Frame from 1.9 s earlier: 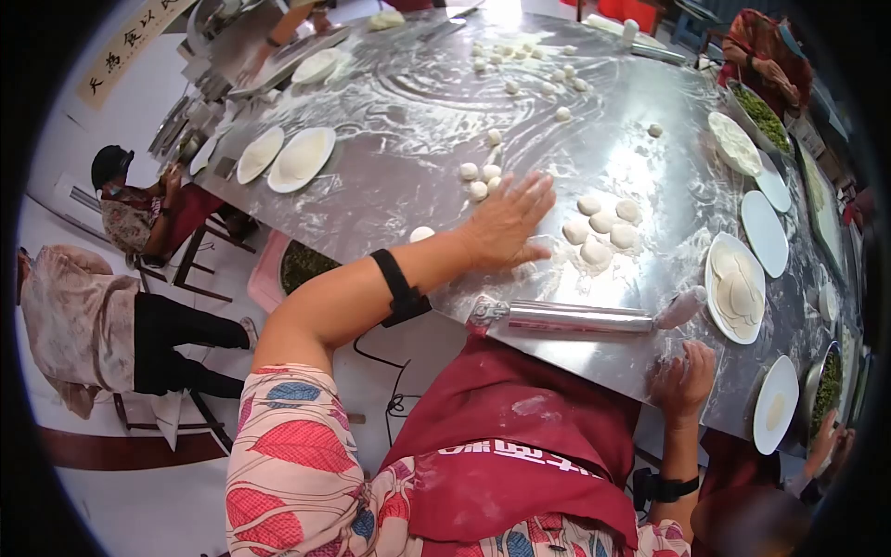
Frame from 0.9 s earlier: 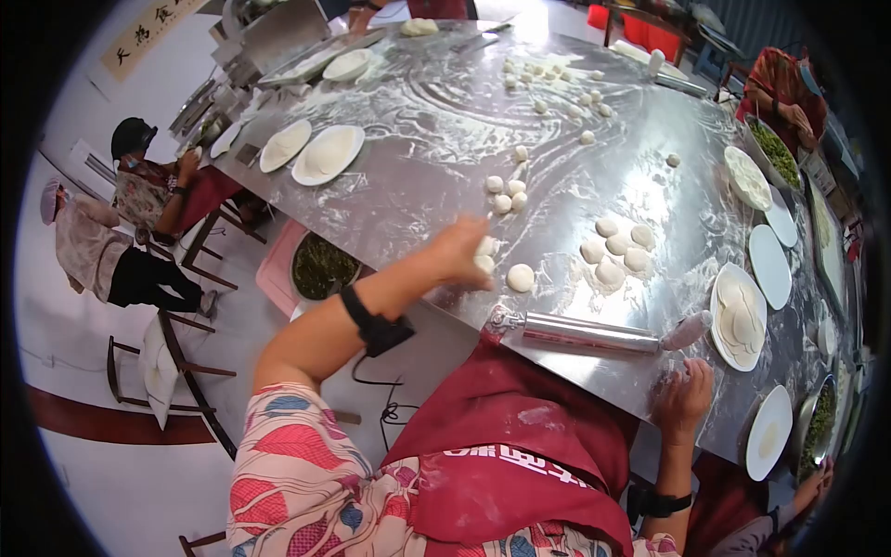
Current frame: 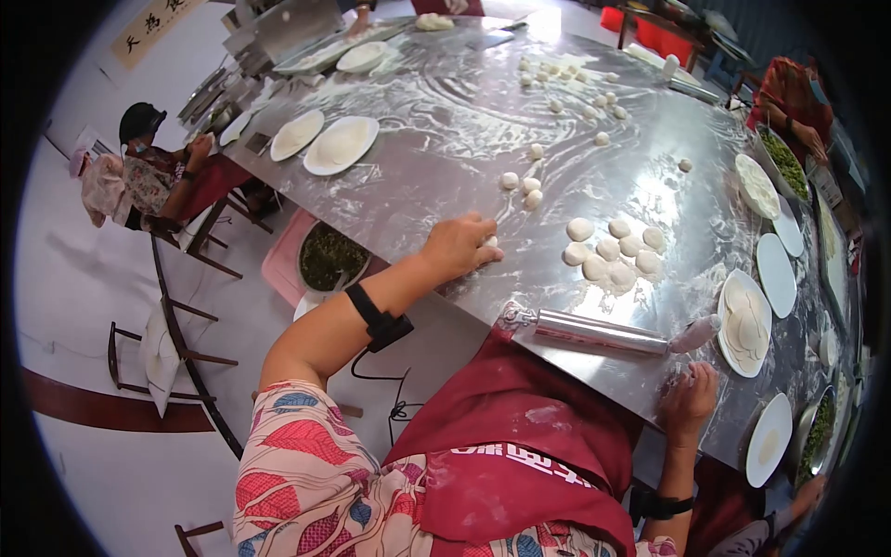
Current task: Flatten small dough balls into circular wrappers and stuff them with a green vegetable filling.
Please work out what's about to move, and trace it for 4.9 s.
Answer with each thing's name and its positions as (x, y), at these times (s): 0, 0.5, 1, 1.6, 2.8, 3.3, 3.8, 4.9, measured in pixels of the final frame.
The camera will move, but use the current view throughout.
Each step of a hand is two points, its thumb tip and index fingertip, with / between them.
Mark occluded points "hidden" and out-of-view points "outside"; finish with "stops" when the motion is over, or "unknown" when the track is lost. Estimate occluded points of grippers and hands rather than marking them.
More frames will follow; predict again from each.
small white dough piece: (490, 244) (515, 263) (540, 282) stops
small white dough piece: (510, 181) (510, 181) (510, 183) hidden (553, 259) stops
small white dough piece: (533, 199) (533, 199) (533, 199) (533, 199) (536, 205) (516, 224) (510, 224) hidden
small white dough piece: (530, 185) (530, 185) (530, 185) (530, 185) (530, 185) (530, 185) (525, 229) (515, 229)
left hand: (499, 258)/(489, 235) (538, 261)/(522, 203) (501, 189)/(511, 176) (513, 195)/(491, 162) (541, 209)/(529, 195) (519, 232)/(516, 214) (514, 234)/(513, 211) (507, 241)/(490, 186)
right hand: (690, 375)/(695, 365) (689, 373)/(695, 364) (691, 375)/(696, 367) (689, 373)/(693, 365) (691, 375)/(696, 366) (656, 366)/(665, 354) (526, 246)/(517, 210) (617, 268)/(624, 232)

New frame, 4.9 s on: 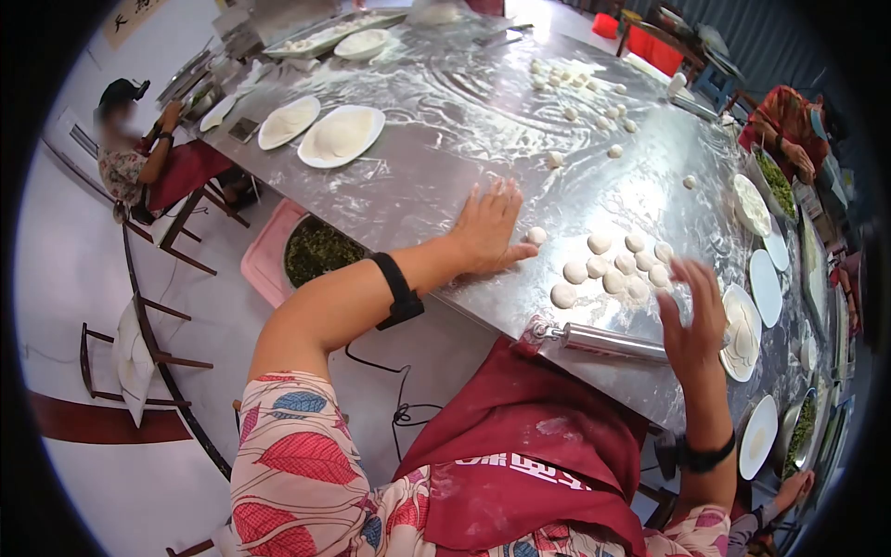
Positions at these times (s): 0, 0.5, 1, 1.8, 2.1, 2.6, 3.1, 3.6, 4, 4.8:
small white dough piece: hidden hidden (518, 223) (580, 208) stops
small white dough piece: (554, 160) (554, 160) (554, 160) (554, 160) (552, 159) (499, 205) (487, 221) (477, 235) stops
small white dough piece: (615, 150) (615, 150) (615, 150) (615, 150) (615, 150) (615, 150) (615, 150) (615, 150) (616, 141) (509, 207)
left hand: (534, 252)/(515, 193) (555, 201)/(528, 182) (531, 193)/(512, 203) (577, 186)/(554, 157) (560, 170)/(553, 151) (510, 215)/(510, 192) (547, 217)/(532, 176) (611, 144)/(624, 126) (606, 157)/(614, 150) (525, 214)/(504, 162)
right hand: (663, 292)/(677, 260) (714, 408)/(720, 400) (700, 404)/(703, 399) stops

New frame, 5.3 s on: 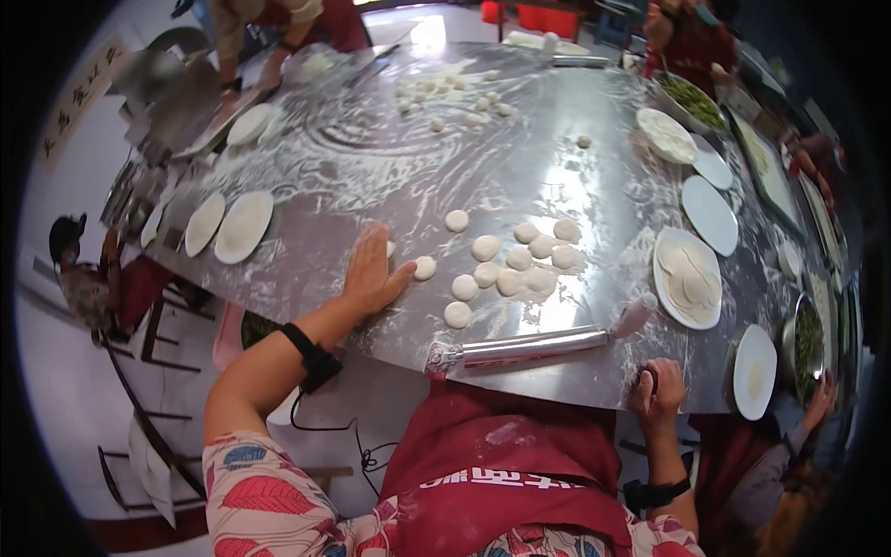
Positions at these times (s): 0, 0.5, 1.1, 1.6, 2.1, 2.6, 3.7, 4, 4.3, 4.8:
small white dough piece: (583, 141) (583, 141) (533, 135) (463, 134) (376, 278) hidden (442, 290) stops
handful of small dough balls: (489, 107) (489, 107) (489, 107) (489, 107) (489, 107) (489, 107) (489, 107) (502, 110) (476, 147) (415, 224)
left hand: (413, 267)/(385, 227) (520, 180)/(516, 151) (580, 151)/(592, 147) (462, 144)/(464, 131) (379, 281)/(376, 269) (424, 284)/(398, 234) (480, 131)/(456, 105) (516, 114)/(508, 98) (487, 145)/(487, 137) (425, 271)/(408, 235)

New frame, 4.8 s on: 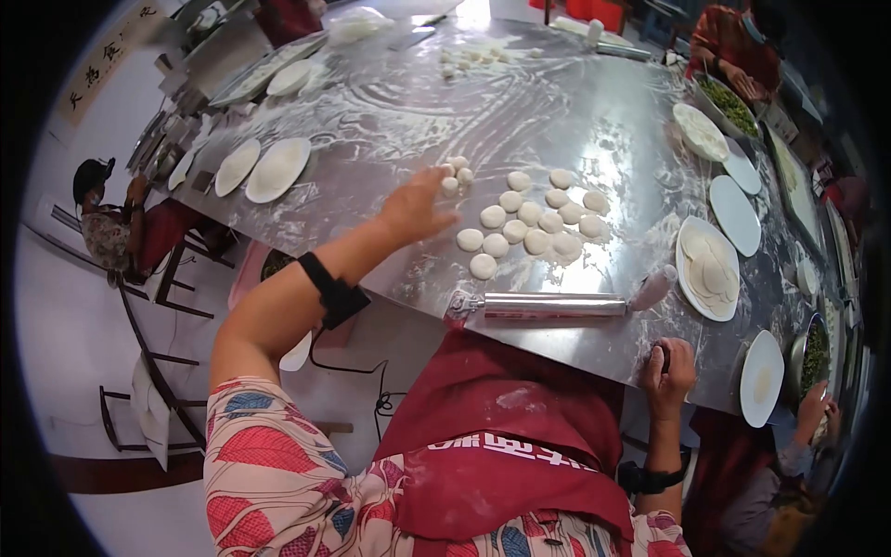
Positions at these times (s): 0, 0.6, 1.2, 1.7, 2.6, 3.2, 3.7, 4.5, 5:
small white dough piece: hidden (431, 178) (431, 178) (431, 178) (422, 193) (412, 233) (418, 238) (433, 249) (433, 249)
small white dough piece: hidden (448, 184) (448, 184) (448, 184) (448, 184) (448, 184) (448, 184) (398, 207) (399, 209)
left hand: (455, 218)/(443, 182) (521, 240)/(523, 209) (528, 270)/(541, 223) (550, 284)/(573, 239) (431, 203)/(428, 187) (435, 242)/(429, 212) (472, 219)/(431, 176) (405, 213)/(394, 200) (441, 195)/(418, 166)

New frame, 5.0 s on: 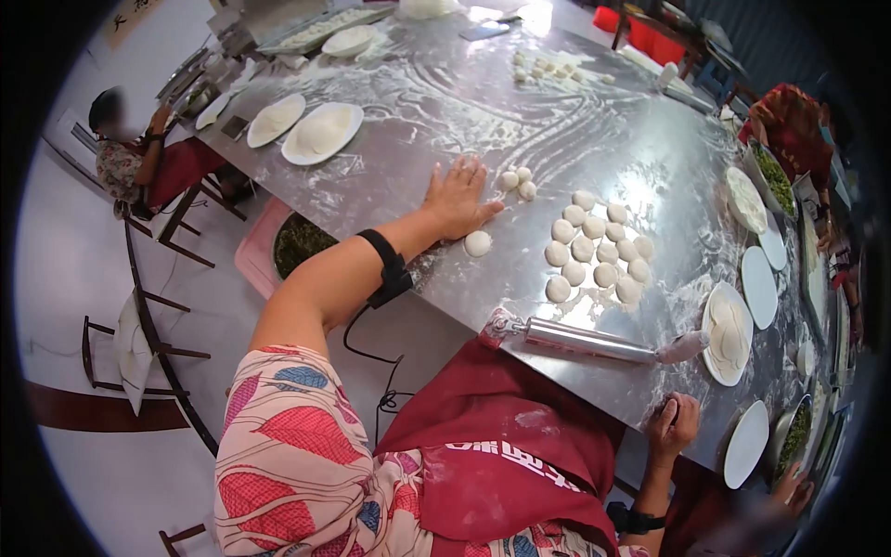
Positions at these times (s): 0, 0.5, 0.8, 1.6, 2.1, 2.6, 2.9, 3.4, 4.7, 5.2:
small white dough piece: (454, 209) (454, 212) (537, 242) stops
small white dough piece: (510, 180) (510, 180) (511, 178) (453, 252) (477, 251) (500, 250) (513, 249) stops
small white dough piece: (523, 174) (523, 174) (523, 174) (523, 174) (523, 174) (523, 174) (524, 175) (468, 211) (448, 239) (448, 239)
small white dough piece: (528, 189) (528, 189) (528, 189) (528, 189) (528, 189) (528, 189) (528, 189) (528, 189) (496, 200) (484, 214)
left hand: (501, 205)/(480, 168) (451, 257)/(448, 208) (519, 192)/(503, 167) (451, 264)/(459, 246) (505, 270)/(494, 204) (487, 231)/(456, 218) (520, 192)/(522, 180) (467, 216)/(476, 205) (500, 209)/(504, 190) (435, 217)/(433, 187)

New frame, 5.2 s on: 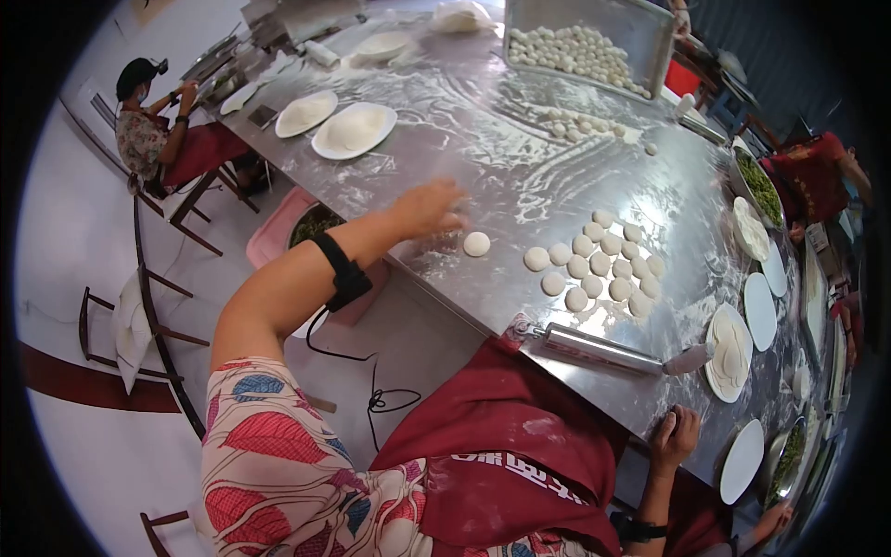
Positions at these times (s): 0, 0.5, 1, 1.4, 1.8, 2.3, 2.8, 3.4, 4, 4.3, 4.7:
small white dough piece: (508, 223) (495, 236) (481, 248) (516, 235) (546, 223) stops
stack of round dough wrappers: (728, 352) (728, 352) (728, 352) (728, 352) (737, 362) (752, 359) (782, 363) (864, 309) stops
left hand: (466, 221)/(465, 193) (503, 234)/(491, 189) (497, 286)/(502, 225) (586, 270)/(588, 231) (558, 273)/(563, 241) (525, 276)/(526, 250) (519, 282)/(522, 260) stops
right hand: (675, 415)/(679, 409) (675, 414)/(678, 407) (679, 418)/(686, 411) (697, 416)/(711, 411) (720, 378)/(756, 375) (716, 358)/(754, 363) (752, 362)/(764, 356) (804, 327)/(812, 317) (761, 373)/(766, 378) (772, 348)/(782, 346) (764, 347)/(775, 343)

